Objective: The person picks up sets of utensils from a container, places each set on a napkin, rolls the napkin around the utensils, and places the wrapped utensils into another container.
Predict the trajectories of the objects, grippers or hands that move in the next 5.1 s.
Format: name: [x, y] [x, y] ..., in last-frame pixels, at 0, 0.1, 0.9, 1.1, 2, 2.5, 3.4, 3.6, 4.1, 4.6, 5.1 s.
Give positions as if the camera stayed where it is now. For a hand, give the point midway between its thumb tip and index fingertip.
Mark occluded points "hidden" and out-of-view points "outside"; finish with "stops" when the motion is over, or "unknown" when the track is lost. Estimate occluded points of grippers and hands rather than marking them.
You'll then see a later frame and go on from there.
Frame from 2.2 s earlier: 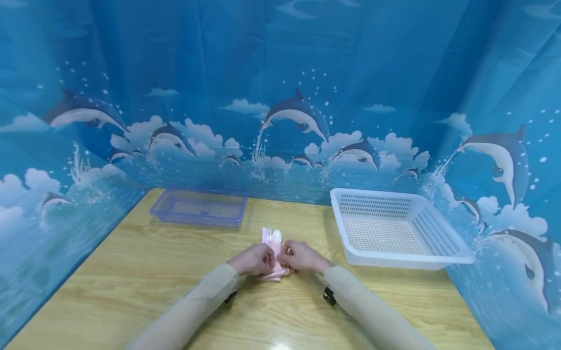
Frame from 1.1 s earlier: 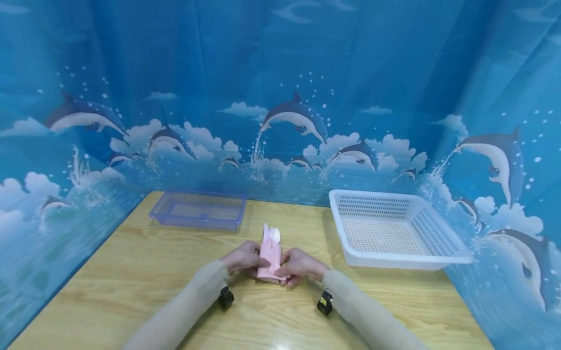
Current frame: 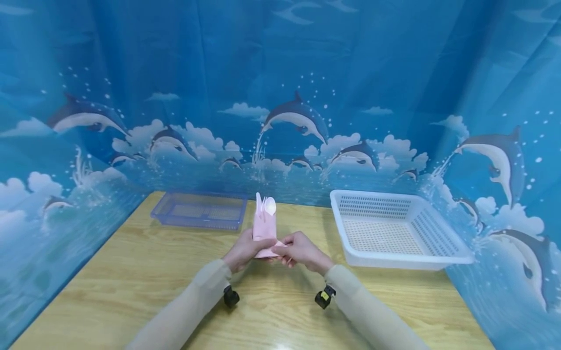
left hand: [273, 240] [273, 239] [273, 243] [273, 244] [271, 239] [272, 238] [272, 237] [271, 234] stops
right hand: [272, 253] [274, 250] [277, 250] [277, 250] [274, 249] [272, 246] [279, 247] [280, 247] [276, 244] stops

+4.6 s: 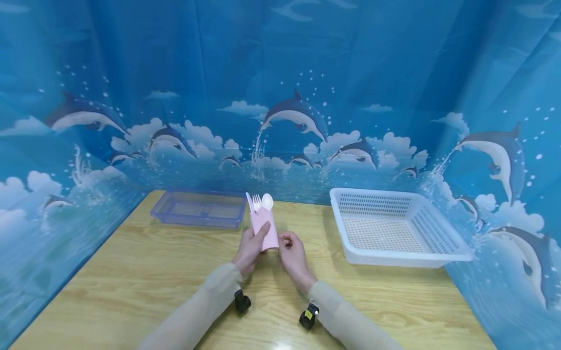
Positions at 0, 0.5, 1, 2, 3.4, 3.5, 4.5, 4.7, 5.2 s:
pink napkin bundle with white utensils: [263, 224] [266, 227] [272, 224] [281, 217] [317, 205] [322, 206] [363, 221] [362, 229] [355, 233]
left hand: [269, 226] [271, 230] [273, 230] [276, 230] [268, 230] [267, 231] [262, 237] stops
right hand: [276, 241] [275, 241] [274, 241] [284, 232] [321, 220] [328, 220] [367, 233] [366, 240] [363, 245]

